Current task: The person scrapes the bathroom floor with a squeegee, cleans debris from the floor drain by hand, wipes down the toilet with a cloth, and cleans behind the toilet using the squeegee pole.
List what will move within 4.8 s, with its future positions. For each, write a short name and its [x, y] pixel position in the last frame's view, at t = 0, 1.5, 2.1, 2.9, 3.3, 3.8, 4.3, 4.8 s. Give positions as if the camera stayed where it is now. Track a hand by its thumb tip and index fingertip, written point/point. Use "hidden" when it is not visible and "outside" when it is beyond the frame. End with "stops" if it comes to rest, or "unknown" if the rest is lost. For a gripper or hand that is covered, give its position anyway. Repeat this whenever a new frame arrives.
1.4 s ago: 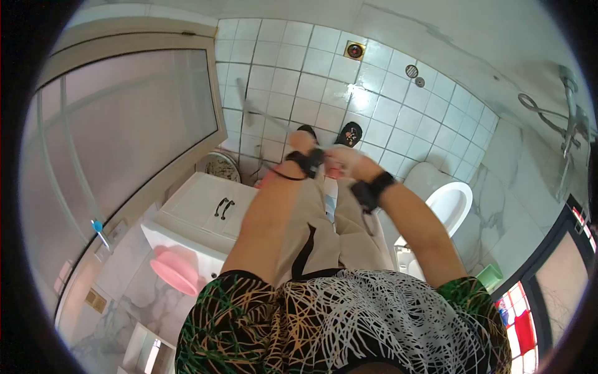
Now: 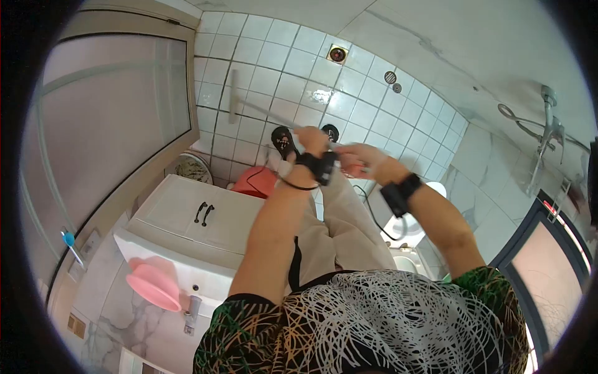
long-handled gray floor squeegee: [278, 119] [424, 133] [424, 133] [394, 145] [405, 174] [371, 135] [374, 189] [391, 170]
left hand: [319, 135]/[311, 131] [432, 146]/[428, 156] [419, 163]/[414, 177] [381, 184]/[374, 199] [399, 193]/[394, 199] [349, 146]/[337, 150] [398, 213]/[406, 197] [475, 162]/[460, 170]
right hand: [339, 153]/[345, 154] [432, 154]/[406, 162] [390, 117]/[388, 120] [353, 126]/[350, 119] [370, 145]/[369, 149] [320, 107]/[323, 109] [339, 150]/[335, 152] [373, 112]/[363, 120]

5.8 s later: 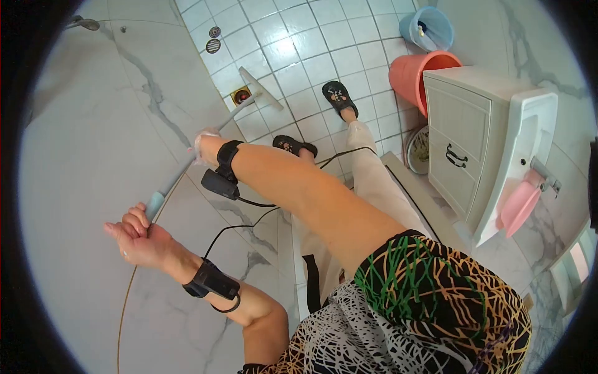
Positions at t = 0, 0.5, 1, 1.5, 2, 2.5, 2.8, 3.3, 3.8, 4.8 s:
long-handled gray floor squeegee: [221, 127] [211, 133] [262, 111] [240, 158] [248, 171] [235, 147] [252, 166] [266, 150] [263, 137] [266, 115]
left hand: [104, 226]/[133, 241] [120, 249]/[150, 260] [215, 233]/[236, 244] [223, 280]/[244, 287] [251, 290]/[270, 293] [258, 259]/[271, 261] [272, 281]/[286, 279] [274, 268]/[283, 274] [234, 258]/[251, 264] [226, 230]/[240, 240]
right hand: [194, 165]/[199, 160] [195, 174]/[201, 169] [258, 140]/[263, 139] [251, 184]/[252, 179] [260, 194]/[261, 191] [249, 168]/[254, 167] [274, 192]/[275, 188] [269, 153]/[276, 163] [267, 162]/[271, 154] [277, 129]/[284, 126]

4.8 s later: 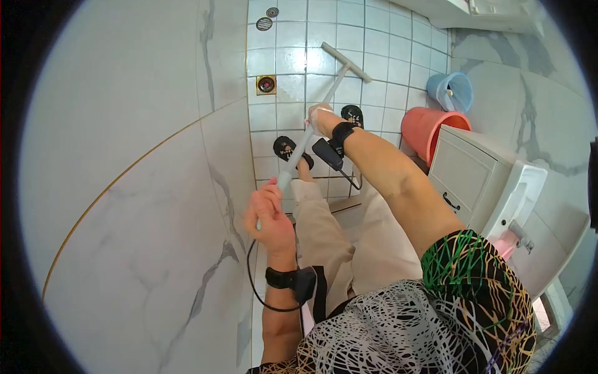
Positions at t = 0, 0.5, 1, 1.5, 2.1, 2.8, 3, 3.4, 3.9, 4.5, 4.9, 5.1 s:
long-handled gray floor squeegee: [325, 101] [266, 124] [337, 134] [370, 148] [342, 153] [330, 139] [327, 134] [324, 127] [304, 157] [264, 110] [248, 103] [246, 103]
left hand: [256, 199]/[270, 216] [189, 247]/[216, 268] [387, 252]/[385, 238] [380, 162]/[372, 165] [371, 187]/[370, 189] [355, 166]/[351, 167] [353, 158]/[350, 161] [352, 151]/[350, 153] [325, 161]/[329, 165] [288, 91]/[288, 90] [268, 78]/[270, 76] [266, 79]/[269, 77]
right hand: [307, 124]/[315, 124] [239, 152]/[245, 154] [338, 134]/[340, 143] [397, 219]/[400, 231] [391, 234]/[396, 237] [376, 210]/[381, 213] [377, 204]/[381, 207] [377, 196]/[381, 201] [366, 205]/[364, 203] [293, 77]/[299, 84] [260, 55]/[266, 61] [255, 59]/[261, 64]

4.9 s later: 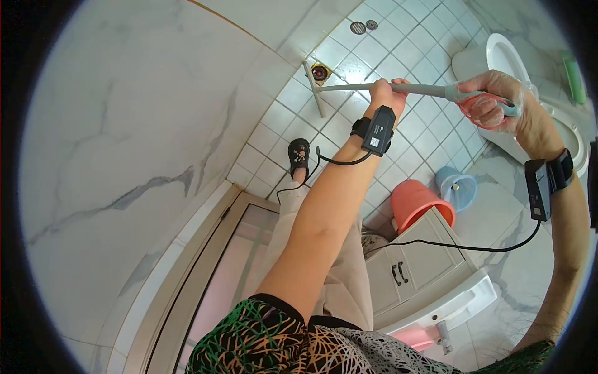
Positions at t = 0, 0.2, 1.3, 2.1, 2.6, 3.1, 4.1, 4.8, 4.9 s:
long-handled gray floor squeegee: [364, 87] [363, 86] [372, 129] [364, 184] [360, 170] [363, 165] [403, 164] [319, 118] [326, 111]
left hand: [384, 80]/[387, 80] [383, 79]/[386, 80] [378, 149]/[377, 155] [377, 225]/[376, 230] [370, 206]/[369, 210] [371, 190]/[371, 196] [392, 216]/[393, 214] [257, 208]/[266, 203] [261, 211]/[271, 205]
right hand: [462, 84]/[467, 96] [462, 83]/[466, 95] [376, 216]/[378, 196] [382, 280]/[390, 262] [378, 261]/[383, 245] [379, 248]/[384, 231] [374, 179]/[378, 179] [290, 147]/[291, 148] [292, 143]/[295, 142]

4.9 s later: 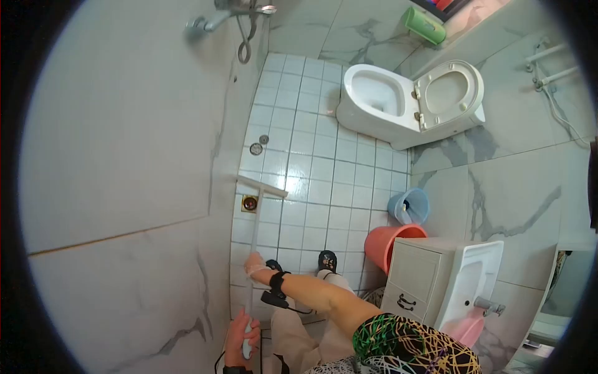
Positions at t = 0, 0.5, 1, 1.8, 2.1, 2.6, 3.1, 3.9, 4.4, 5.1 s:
long-handled gray floor squeegee: [255, 242] [325, 174] [324, 71] [311, 81] [351, 57] [378, 34] [386, 45] [333, 67] [319, 94] [316, 143]
left hand: [246, 319]/[252, 314] [339, 203]/[344, 209] [332, 81]/[338, 91] [331, 86]/[336, 96] [355, 45]/[353, 55] [372, 9]/[371, 18] [381, 24]/[382, 31] [344, 56]/[332, 68] [356, 100]/[339, 109] [339, 173]/[347, 181]
right hand: [252, 272]/[254, 269] [305, 203]/[307, 211] [320, 110]/[320, 107] [302, 112]/[308, 101] [326, 76]/[331, 73] [350, 39]/[354, 43] [362, 54]/[366, 58] [321, 89]/[320, 89] [318, 128]/[321, 130] [314, 187]/[317, 185]

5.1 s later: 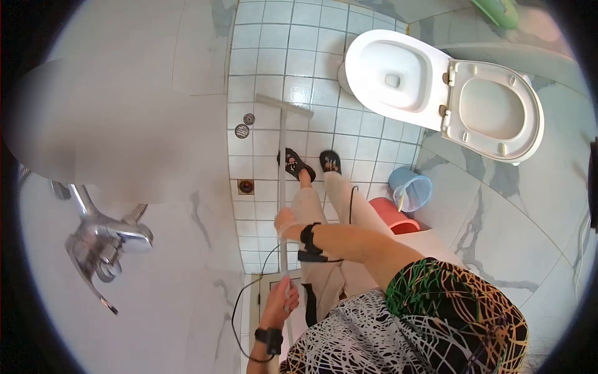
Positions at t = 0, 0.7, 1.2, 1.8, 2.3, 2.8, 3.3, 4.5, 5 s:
long-handled gray floor squeegee: [282, 192] [311, 203] [303, 176] [314, 174] [307, 228] [371, 196] [281, 238] [264, 224] [263, 232]
left hand: [285, 277]/[291, 286] [311, 281]/[312, 290] [303, 256]/[304, 263] [320, 243]/[321, 252] [302, 303]/[302, 310] [346, 251]/[345, 256] [270, 313]/[274, 315] [276, 295]/[282, 296] [279, 303]/[284, 305]
right hand: [283, 233]/[287, 229] [306, 234]/[309, 234] [303, 196]/[305, 193] [314, 196]/[316, 196] [297, 255]/[302, 252] [353, 203]/[356, 205] [275, 255]/[275, 252] [269, 231]/[269, 230] [269, 240]/[270, 238]

